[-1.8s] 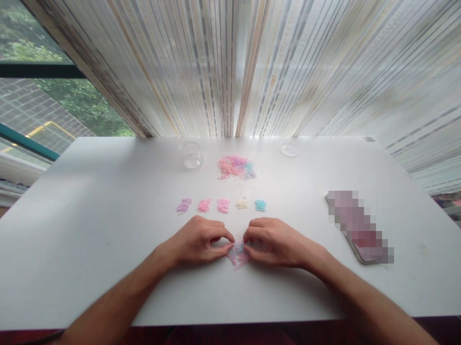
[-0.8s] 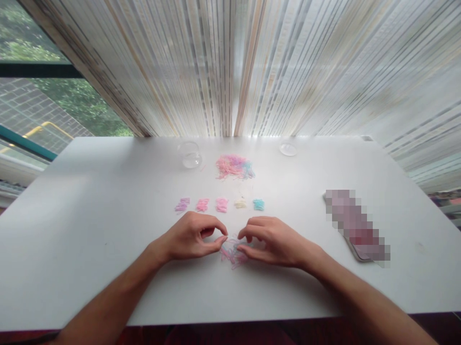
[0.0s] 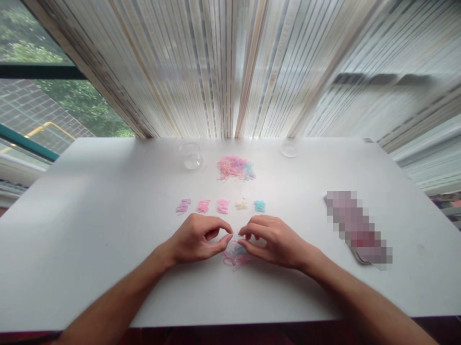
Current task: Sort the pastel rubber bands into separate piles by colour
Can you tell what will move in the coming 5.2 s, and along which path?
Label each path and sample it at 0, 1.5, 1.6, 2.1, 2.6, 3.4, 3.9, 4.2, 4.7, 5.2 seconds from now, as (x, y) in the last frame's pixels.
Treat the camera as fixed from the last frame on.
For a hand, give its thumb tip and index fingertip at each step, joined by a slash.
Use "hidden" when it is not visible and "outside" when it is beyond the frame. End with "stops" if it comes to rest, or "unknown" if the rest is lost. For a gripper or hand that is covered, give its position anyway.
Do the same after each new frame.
light blue rubber band: (236, 237) (236, 235) (236, 234) (237, 233) (259, 206) hidden hidden hidden hidden hidden
left hand: (226, 236)/(230, 236) (227, 234)/(228, 235) (226, 234)/(228, 235) (225, 234)/(227, 236) (225, 233)/(229, 232) (226, 234)/(230, 232) (226, 244)/(232, 243) (229, 243)/(238, 236) (231, 240)/(237, 242) (228, 241)/(233, 244)
right hand: (241, 240)/(241, 240) (245, 235)/(243, 239) (245, 235)/(243, 239) (246, 234)/(243, 237) (263, 210)/(260, 213) (268, 205)/(264, 206) (252, 248)/(252, 248) (254, 250)/(255, 255) (255, 248)/(253, 250) (253, 246)/(253, 251)

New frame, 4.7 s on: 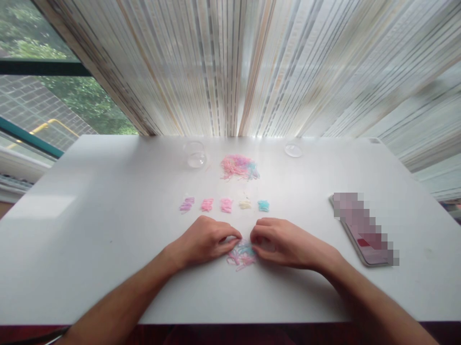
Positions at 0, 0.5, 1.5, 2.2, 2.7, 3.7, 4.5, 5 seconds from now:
light blue rubber band: hidden hidden hidden (246, 243) (244, 243) (243, 233) (245, 238) (244, 239)
left hand: (235, 240)/(241, 242) (232, 241)/(237, 243) (234, 244)/(239, 247) (235, 244)/(239, 245) (235, 242)/(238, 243) (233, 232)/(237, 233) (234, 238)/(238, 238) (236, 241)/(240, 241)
right hand: (259, 249)/(257, 250) (257, 247)/(257, 252) (253, 245)/(253, 248) (253, 245)/(253, 247) (251, 249)/(249, 250) (253, 238)/(249, 239) (251, 245)/(250, 243) (250, 240)/(249, 243)

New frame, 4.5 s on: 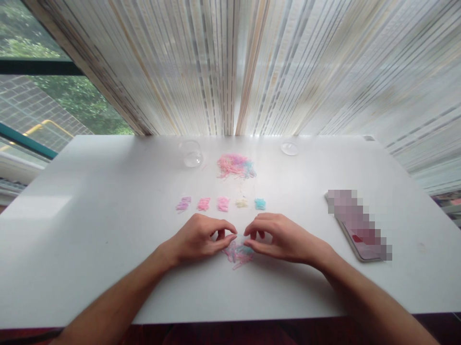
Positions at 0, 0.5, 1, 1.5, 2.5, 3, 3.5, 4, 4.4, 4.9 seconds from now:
light blue rubber band: (241, 236) (240, 237) (239, 236) (239, 237) (239, 238) (239, 237) (240, 235) (241, 234) (262, 202) (262, 202)
right hand: (247, 242)/(246, 240) (246, 238)/(244, 240) (246, 237)/(245, 241) (246, 238)/(245, 240) (245, 239)/(245, 243) (246, 237)/(246, 240) (246, 235)/(247, 240) (249, 233)/(250, 238) (268, 203)/(267, 206) (267, 203)/(267, 205)

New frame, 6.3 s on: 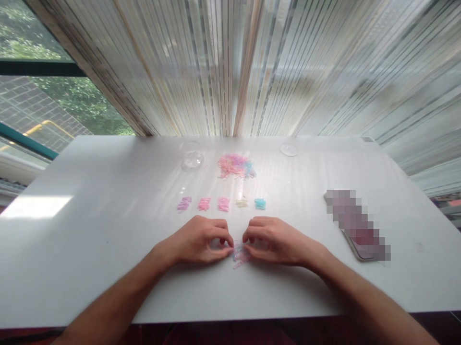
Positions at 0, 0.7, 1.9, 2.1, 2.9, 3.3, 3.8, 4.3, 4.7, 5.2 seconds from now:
pink rubber band: hidden (237, 241) (239, 228) stops
left hand: (226, 248)/(232, 251) (233, 243)/(235, 244) (230, 231)/(234, 230) stops
right hand: (247, 248)/(245, 249) (239, 245)/(243, 248) (244, 229)/(243, 235) (244, 229)/(244, 235) (244, 229)/(243, 235) (243, 229)/(243, 235) (244, 228)/(243, 234) (242, 231)/(240, 227) (243, 227)/(242, 230) (242, 229)/(242, 232)

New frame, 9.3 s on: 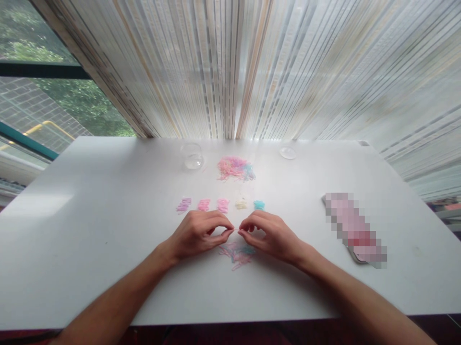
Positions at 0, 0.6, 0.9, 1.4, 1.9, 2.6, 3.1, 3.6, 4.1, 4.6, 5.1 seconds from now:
pink rubber band: (236, 230) (216, 211) (190, 200) (200, 207) (201, 208) (205, 206) hidden hidden hidden hidden hidden
left hand: (229, 228)/(233, 231) (211, 212)/(214, 213) (187, 200)/(187, 199) (196, 209)/(195, 208) (198, 211)/(195, 209) (205, 210)/(201, 205) (205, 210)/(201, 202) (203, 209)/(200, 201) (198, 198)/(201, 197) (227, 235)/(233, 240) (211, 246)/(219, 245)
right hand: (243, 231)/(243, 233) (245, 228)/(242, 228) (244, 229)/(242, 230) (244, 231)/(241, 234) (244, 231)/(242, 235) (244, 230)/(242, 234) (244, 231)/(242, 235) (246, 228)/(244, 232) (249, 225)/(247, 229) (252, 240)/(248, 242) (250, 244)/(251, 248)

